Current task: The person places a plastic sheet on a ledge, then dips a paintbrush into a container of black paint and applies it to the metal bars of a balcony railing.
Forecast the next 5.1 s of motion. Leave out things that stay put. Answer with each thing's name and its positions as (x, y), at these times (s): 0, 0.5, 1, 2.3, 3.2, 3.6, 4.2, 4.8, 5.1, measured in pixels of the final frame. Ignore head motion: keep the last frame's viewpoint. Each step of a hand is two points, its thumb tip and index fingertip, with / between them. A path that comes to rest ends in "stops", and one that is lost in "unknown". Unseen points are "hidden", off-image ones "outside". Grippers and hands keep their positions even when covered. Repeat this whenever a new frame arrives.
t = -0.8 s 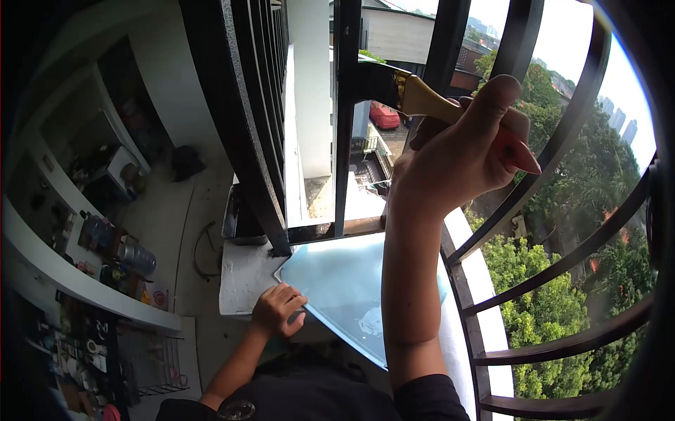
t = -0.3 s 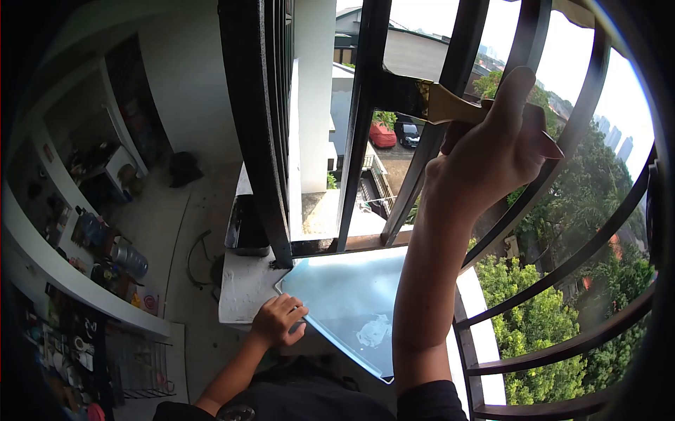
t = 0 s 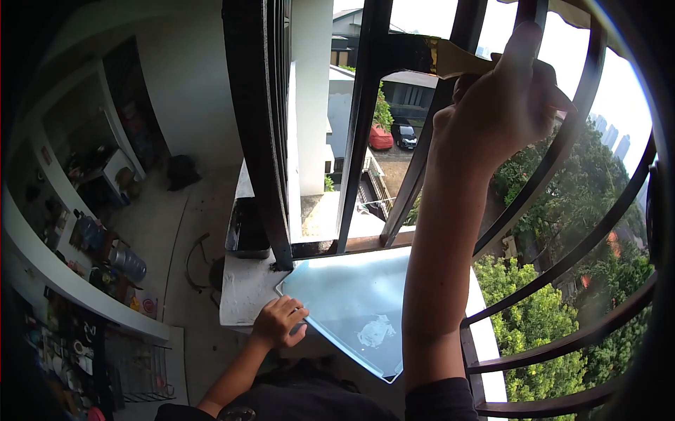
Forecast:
paintbrush with wooden, red-tipped handle: (470, 65) (411, 194) (456, 183) (508, 24) outside outside hidden hidden hidden
left hand: (304, 326)/(305, 313) (304, 326)/(303, 314) (303, 326)/(303, 315) (297, 326)/(297, 323) (269, 308)/(272, 308) (263, 316)/(265, 314) (262, 314)/(264, 312) (242, 310)/(245, 309) (244, 307)/(247, 307)
right hand: (525, 44)/(507, 89) (458, 159)/(441, 200) (496, 199)/(467, 203) (524, 20)/(539, 38) unknown

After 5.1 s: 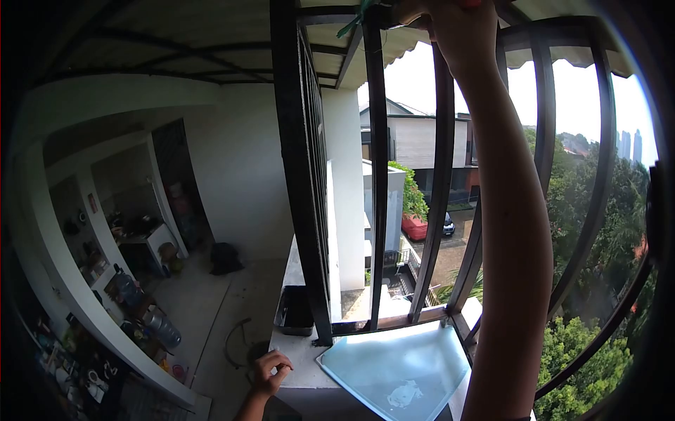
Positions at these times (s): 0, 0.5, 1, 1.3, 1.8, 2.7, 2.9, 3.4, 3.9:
paintbrush with wooden, red-tipped handle: (418, 8) (425, 20) (418, 33) (355, 101) (327, 57) (320, 48) (317, 48) (342, 36) (313, 36)
left hand: (287, 368)/(290, 368) (288, 371)/(290, 370) (284, 374)/(286, 373) (277, 375)/(279, 375) (273, 369)/(277, 369) (256, 381)/(260, 381) (259, 382)/(263, 382) (265, 381)/(269, 381) (280, 382)/(284, 383)
right hand: outside outside (419, 10)/(414, 7) (363, 104)/(358, 96) (337, 92)/(322, 88) (332, 77)/(316, 78) (317, 69)/(314, 76) (334, 53)/(334, 59) (326, 56)/(314, 58)

